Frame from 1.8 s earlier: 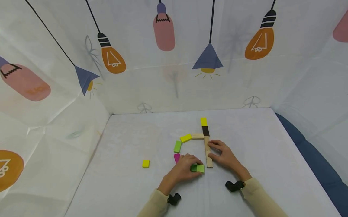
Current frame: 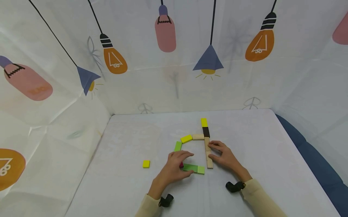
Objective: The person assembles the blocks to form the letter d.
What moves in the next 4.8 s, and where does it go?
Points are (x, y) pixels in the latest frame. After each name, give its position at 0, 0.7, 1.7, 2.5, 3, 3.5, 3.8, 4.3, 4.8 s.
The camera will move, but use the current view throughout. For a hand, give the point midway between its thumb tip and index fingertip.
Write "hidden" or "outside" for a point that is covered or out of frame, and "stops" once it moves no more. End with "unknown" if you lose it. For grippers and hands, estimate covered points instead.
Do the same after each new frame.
yellow square block: (146, 164) (146, 164) (146, 164) (147, 162) (148, 159) (158, 156) (164, 157) (177, 160) (189, 162)
left hand: (194, 166) (166, 162) (149, 163) (147, 165) (149, 162) (158, 159) (166, 160) (178, 163) (191, 164)

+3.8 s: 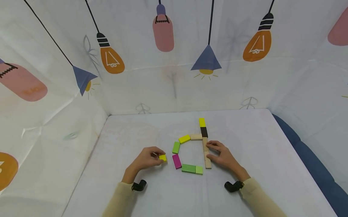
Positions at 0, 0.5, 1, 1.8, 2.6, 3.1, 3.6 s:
yellow square block: (163, 158) (176, 161) (187, 162) (204, 171) (207, 172) stops
left hand: (164, 160) (176, 163) (189, 165) (207, 173) (211, 177) (209, 176) (194, 169)

